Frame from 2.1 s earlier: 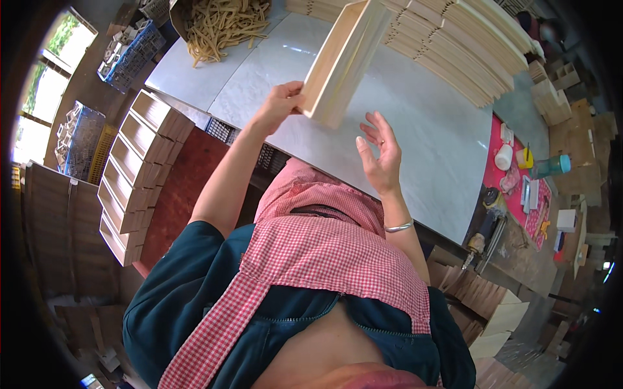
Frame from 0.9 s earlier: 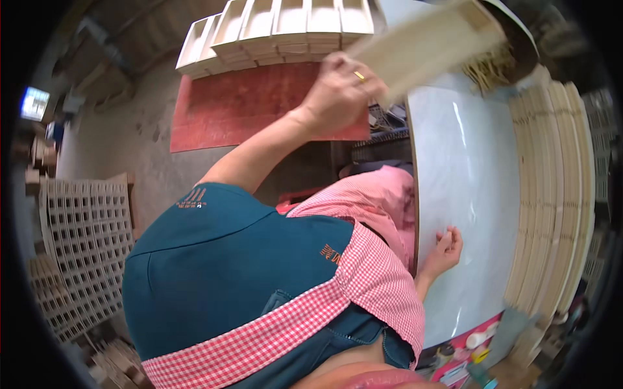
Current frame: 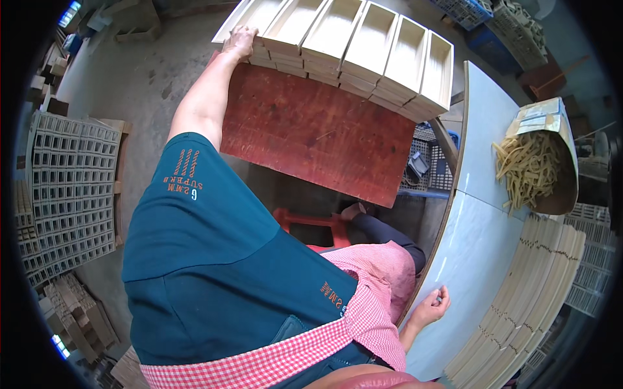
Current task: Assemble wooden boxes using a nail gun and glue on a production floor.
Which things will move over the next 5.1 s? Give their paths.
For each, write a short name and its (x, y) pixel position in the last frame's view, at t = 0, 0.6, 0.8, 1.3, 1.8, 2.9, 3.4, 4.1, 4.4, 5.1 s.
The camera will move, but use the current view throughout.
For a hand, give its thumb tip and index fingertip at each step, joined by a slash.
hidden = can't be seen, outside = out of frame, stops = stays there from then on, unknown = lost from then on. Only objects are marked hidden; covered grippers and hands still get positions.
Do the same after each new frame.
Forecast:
finished wooden box: (259, 18) (278, 19) (284, 28) (287, 23) stops
pinkish grooved wooden plank: hidden hidden hidden hidden hidden (495, 344) (440, 337) (440, 323) (438, 314) (462, 307)
left hand: (245, 40)/(253, 33) (235, 21)/(244, 18) (230, 43)/(237, 34) (257, 107)/(257, 104) (331, 112)/(330, 105) (525, 307)/(508, 297) (459, 320)/(454, 315) (447, 290)/(467, 294) (463, 253)/(475, 260) (480, 260)/(489, 262)
right hand: (437, 293)/(444, 287) (428, 289)/(436, 285) (425, 288)/(434, 285) (449, 385)/(446, 388) (463, 383)/(453, 383) outside outside (390, 383)/outside (395, 370)/(410, 369) (409, 370)/(424, 369)

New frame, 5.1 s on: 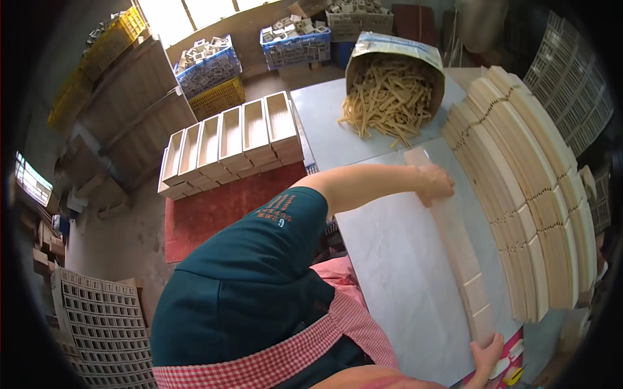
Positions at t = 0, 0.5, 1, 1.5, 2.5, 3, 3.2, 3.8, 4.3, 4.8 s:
pinkish grooved wooden plank: (461, 253) (438, 261) (410, 283) (391, 294) (413, 301) (413, 301) (405, 298) stops
pale grooved wooden plank: hidden hidden (429, 274) (429, 274) (429, 274) (429, 274) (428, 278) (423, 286) stops
pale grooved wooden plank: hidden hidden (446, 263) (446, 263) (446, 263) (446, 263) (446, 263) (440, 269) stops
left hand: (426, 202)/(439, 195) (398, 212)/(415, 204) (379, 227)/(398, 214) (349, 221)/(369, 208) (372, 184)/(372, 157) (381, 167)/(380, 146) (392, 160)/(389, 145) (415, 161)/(411, 145) (415, 159)/(406, 145) (427, 163)/(424, 147)
right hand: (472, 351)/(490, 337) (447, 360)/(471, 349) (424, 370)/(447, 361) (410, 371)/(431, 366) outside (449, 388)/(455, 387) (457, 378)/(460, 377) (475, 367)/(473, 371) (477, 365)/(474, 368) (489, 357)/(489, 359)

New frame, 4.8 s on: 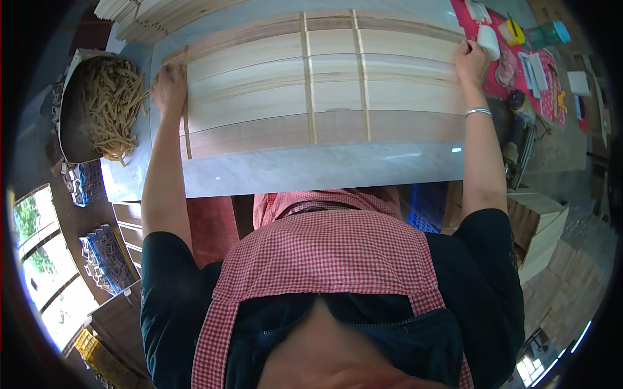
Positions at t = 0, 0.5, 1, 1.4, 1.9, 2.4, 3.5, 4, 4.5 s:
pale grooved wooden plank: (309, 46) (313, 44) (313, 43) (313, 39) (305, 25) stops
brownish grooved wooden plank: (306, 23) (306, 23) (306, 23) (306, 23) (320, 20) (284, 13) (316, 8) stops
white glue bottle with red nozzle: (488, 42) (488, 42) (488, 42) (488, 42) (488, 42) (488, 42) (509, 47) (488, 46) (488, 52)
left hand: (179, 69)/(166, 68) (179, 68)/(166, 68) (179, 68)/(166, 69) (181, 65)/(166, 66) (341, 143)/(340, 96) (354, 120)/(345, 77) (339, 119)/(337, 75) unknown
right hand: (464, 43)/(467, 43) (464, 43)/(469, 46) (466, 42)/(468, 50) (466, 42)/(470, 49) (362, 22)/(368, 15) (362, 8)/(365, 1) (502, 43)/(512, 53) (494, 41)/(494, 53) (491, 49)/(498, 60)

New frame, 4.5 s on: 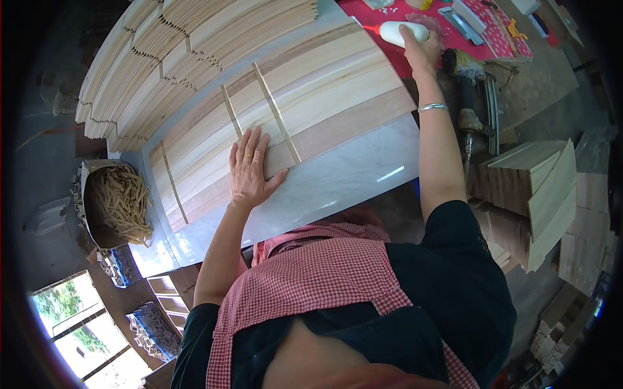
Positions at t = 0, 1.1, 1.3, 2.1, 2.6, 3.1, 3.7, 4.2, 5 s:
white glue bottle with red nozzle: (401, 33) (449, 103) (455, 115) (293, 56) (301, 85) (343, 160) (251, 76) (272, 126) (228, 148)
right hand: (402, 28)/(420, 33) (453, 99)/(463, 103) (461, 112)/(470, 115) (288, 52)/(312, 49) (297, 83)/(323, 73) (343, 160)/(365, 146) (243, 75)/(270, 65) (266, 128)/(292, 113) (222, 146)/(243, 133)

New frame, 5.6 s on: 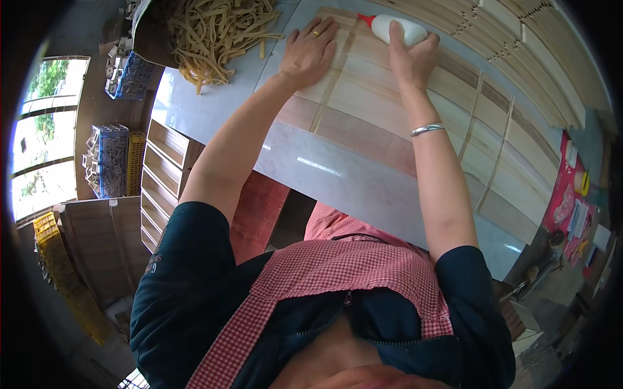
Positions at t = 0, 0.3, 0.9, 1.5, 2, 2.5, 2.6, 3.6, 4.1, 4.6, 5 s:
pinkish grooved wooden plank: (399, 153) (399, 153) (399, 153) (399, 153) (399, 153) (399, 153) (399, 153) (399, 153) (472, 170) (468, 201) (499, 190)
white glue bottle with red nozzle: (396, 30) (382, 70) (352, 158) (548, 214) (572, 170) (570, 177) stops
left hand: (331, 44)/(333, 25) (334, 45)/(330, 23) (312, 78)/(317, 56) (294, 77)/(299, 57) (331, 140)/(344, 109) (332, 152)/(345, 126) (331, 153)/(344, 127) (344, 153)/(358, 123) (336, 110)/(334, 74) (295, 111)/(310, 81) (344, 135)/(339, 132)
right hand: (393, 25)/(417, 35) (381, 65)/(406, 70) (350, 152)/(377, 142) (544, 217)/(552, 221) (569, 174)/(574, 179) (556, 155)/(552, 143) (554, 155)/(551, 145) (558, 198)/(562, 197) (504, 204)/(516, 194) (505, 228)/(512, 221) (529, 217)/(533, 214)

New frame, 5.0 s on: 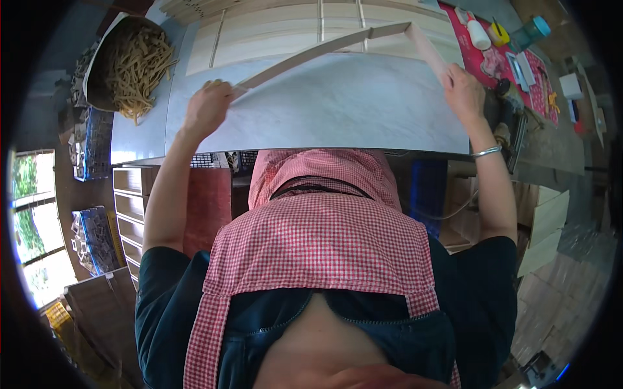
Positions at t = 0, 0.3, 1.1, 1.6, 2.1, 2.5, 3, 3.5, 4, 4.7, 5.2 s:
pinkish grooved wooden plank: (341, 42) (338, 37) (317, 97) (315, 95) (313, 91) (307, 87) (307, 106) (318, 90) (326, 101) (317, 98) (317, 100)
tan rubber band: hidden hidden hidden hidden hidden hidden (175, 69) (240, 40) (255, 92) (317, 121) (317, 118)
left hand: (229, 96)/(226, 97) (243, 81)/(243, 76) (266, 77)/(264, 67) (269, 124)/(255, 74) (267, 122)/(263, 86) (274, 124)/(259, 81) (279, 127)/(267, 80) (274, 127)/(260, 79) (273, 133)/(261, 84) (260, 130)/(247, 84) (255, 134)/(246, 88)
right hand: (448, 79)/(451, 75) (420, 74)/(417, 66) (321, 115)/(332, 108) (324, 116)/(331, 108) (277, 125)/(254, 121) (245, 114)/(230, 108) (179, 78)/(187, 72) (239, 14)/(239, 11) (249, 95)/(250, 91) (416, 122)/(409, 110) (394, 89)/(389, 77)

